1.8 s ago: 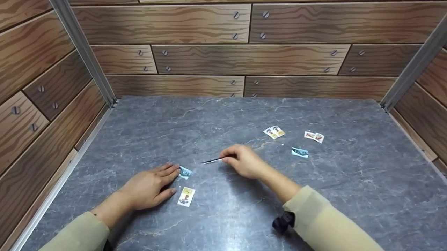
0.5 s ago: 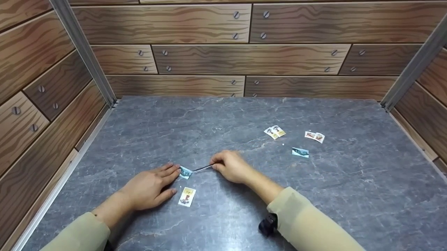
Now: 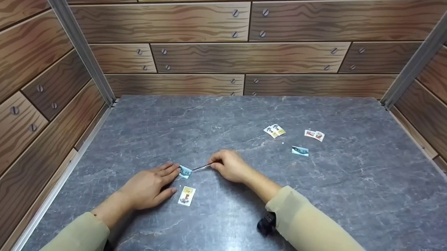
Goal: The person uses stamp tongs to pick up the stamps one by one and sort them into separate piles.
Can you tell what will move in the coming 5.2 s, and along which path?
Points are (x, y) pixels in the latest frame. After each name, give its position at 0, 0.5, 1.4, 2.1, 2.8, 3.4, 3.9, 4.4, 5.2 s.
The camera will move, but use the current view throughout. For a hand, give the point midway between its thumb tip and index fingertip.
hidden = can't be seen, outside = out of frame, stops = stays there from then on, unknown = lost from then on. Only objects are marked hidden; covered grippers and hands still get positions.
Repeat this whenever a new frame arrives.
metal stamp tongs: (203, 167) (204, 167) (204, 167) (209, 164) (226, 158) (258, 150) (284, 146) (311, 145) (327, 150)
blue-green stamp: (184, 171) (184, 171) (185, 171) (188, 168) (205, 162) (238, 155) (263, 149) (290, 146) (306, 149)
left hand: (187, 181) (187, 180) (187, 181) (186, 182) (190, 194) stops
right hand: (218, 168) (217, 168) (218, 168) (223, 166) (240, 160) (270, 153) (296, 150) (322, 148) (337, 153)

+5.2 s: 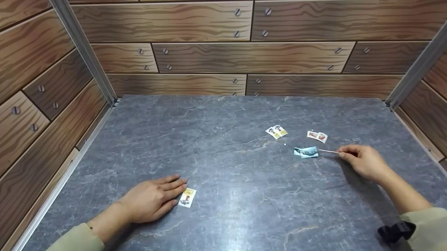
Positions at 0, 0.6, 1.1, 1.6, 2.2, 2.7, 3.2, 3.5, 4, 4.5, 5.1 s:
metal stamp tongs: (330, 151) (334, 151) (327, 146) (292, 144) (246, 161) (221, 175) (211, 183) stops
right hand: (340, 155) (344, 155) (337, 150) (303, 148) (258, 163) (236, 175) (226, 182) stops

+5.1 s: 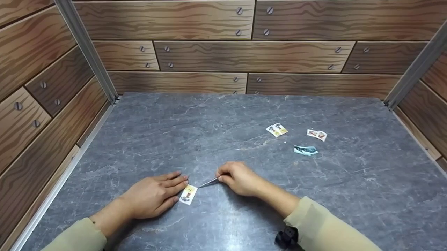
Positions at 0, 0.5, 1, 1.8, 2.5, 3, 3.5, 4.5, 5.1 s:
metal stamp tongs: (210, 182) (222, 175) (250, 154) (290, 133) (300, 129) (305, 126) (307, 127) (314, 128) (302, 132)
yellow and white stamp: (188, 195) (199, 187) (227, 161) (265, 135) (278, 128) (282, 123) (285, 124) (289, 127) (289, 127)
right hand: (225, 181) (236, 175) (264, 156) (302, 137) (311, 133) (315, 131) (317, 132) (326, 132) (314, 137)

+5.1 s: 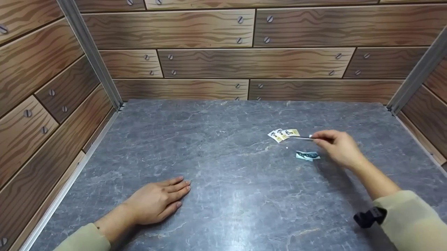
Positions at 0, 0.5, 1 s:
metal stamp tongs: (304, 137) (281, 165) (267, 177)
right hand: (316, 142) (292, 166) (279, 178)

